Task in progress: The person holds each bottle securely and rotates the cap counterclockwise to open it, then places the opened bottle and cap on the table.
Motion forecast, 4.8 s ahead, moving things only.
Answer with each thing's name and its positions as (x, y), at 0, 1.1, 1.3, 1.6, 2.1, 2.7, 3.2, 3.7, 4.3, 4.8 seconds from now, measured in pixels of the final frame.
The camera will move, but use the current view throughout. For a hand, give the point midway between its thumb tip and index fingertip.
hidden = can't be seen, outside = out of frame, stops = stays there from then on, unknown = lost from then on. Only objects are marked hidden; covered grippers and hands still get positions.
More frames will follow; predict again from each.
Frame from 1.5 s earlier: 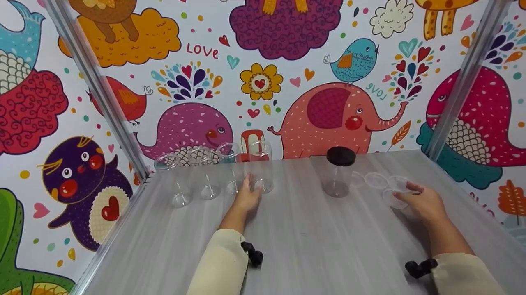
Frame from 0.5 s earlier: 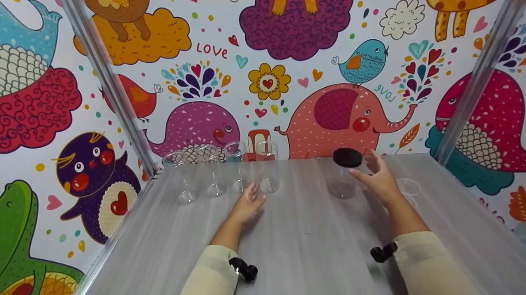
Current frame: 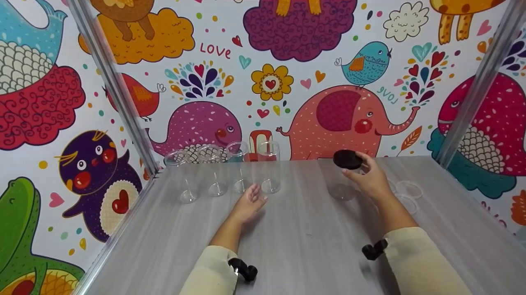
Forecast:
clear plastic jar: (344, 180) (305, 181) (300, 180) (294, 180) (291, 180) (293, 182) (293, 182) (293, 182) (291, 187) (291, 187)
black screw cap: (348, 159) (312, 157) (308, 156) (304, 156) (303, 157) (307, 162) (309, 164) (308, 165) (307, 170) (305, 172)
left hand: (261, 194) (280, 188) (282, 186) (284, 184) (288, 185) (290, 189) (291, 191) (291, 191) (286, 193) (287, 195)
right hand: (350, 165) (314, 163) (311, 163) (307, 163) (307, 165) (307, 167) (308, 168) (309, 168) (304, 174) (306, 176)

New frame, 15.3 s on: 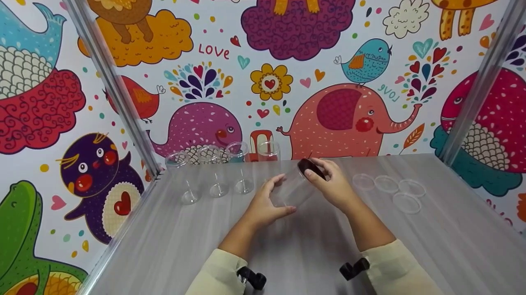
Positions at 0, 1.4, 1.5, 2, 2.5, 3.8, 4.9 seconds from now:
clear plastic jar: (293, 186) (293, 186) (293, 186) (293, 186) (293, 186) (293, 185) (302, 175)
black screw cap: (310, 170) (310, 171) (310, 170) (308, 171) (310, 172) (323, 165) (369, 176)
left hand: (291, 195) (291, 195) (291, 195) (290, 195) (291, 195) (287, 194) (299, 183)
right hand: (308, 170) (310, 169) (309, 170) (309, 171) (310, 170) (316, 165) (369, 174)

